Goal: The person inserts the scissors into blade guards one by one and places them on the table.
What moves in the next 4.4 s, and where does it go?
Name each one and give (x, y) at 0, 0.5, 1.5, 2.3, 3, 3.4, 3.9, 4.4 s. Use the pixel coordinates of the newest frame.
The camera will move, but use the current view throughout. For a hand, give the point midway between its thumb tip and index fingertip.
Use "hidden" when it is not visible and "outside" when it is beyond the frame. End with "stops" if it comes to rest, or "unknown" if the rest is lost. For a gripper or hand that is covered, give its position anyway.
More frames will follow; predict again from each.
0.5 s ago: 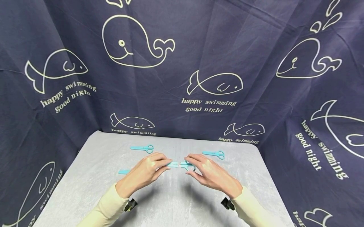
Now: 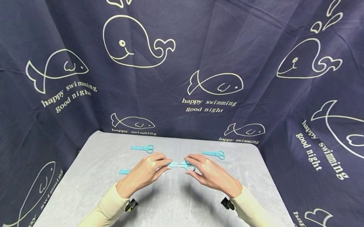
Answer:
light blue scissors: (183, 165) (183, 165) (183, 165) (182, 166) (187, 169) (192, 170) (197, 172) (200, 174)
light blue blade guard: (172, 165) (173, 165) (174, 164) (176, 165) (180, 169) (184, 170) (190, 173) (194, 174)
left hand: (174, 167) (175, 167) (176, 166) (177, 168) (183, 171) (190, 172) (195, 174) (199, 176)

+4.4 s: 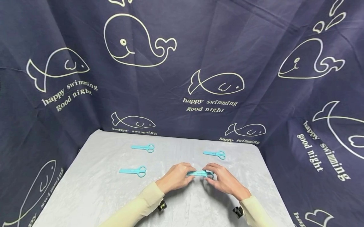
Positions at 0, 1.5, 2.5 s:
light blue scissors: (201, 173) (215, 177) (214, 177)
light blue blade guard: (194, 173) (209, 176) (208, 177)
left hand: (199, 175) (212, 177) (212, 178)
right hand: (208, 175) (220, 178) (220, 179)

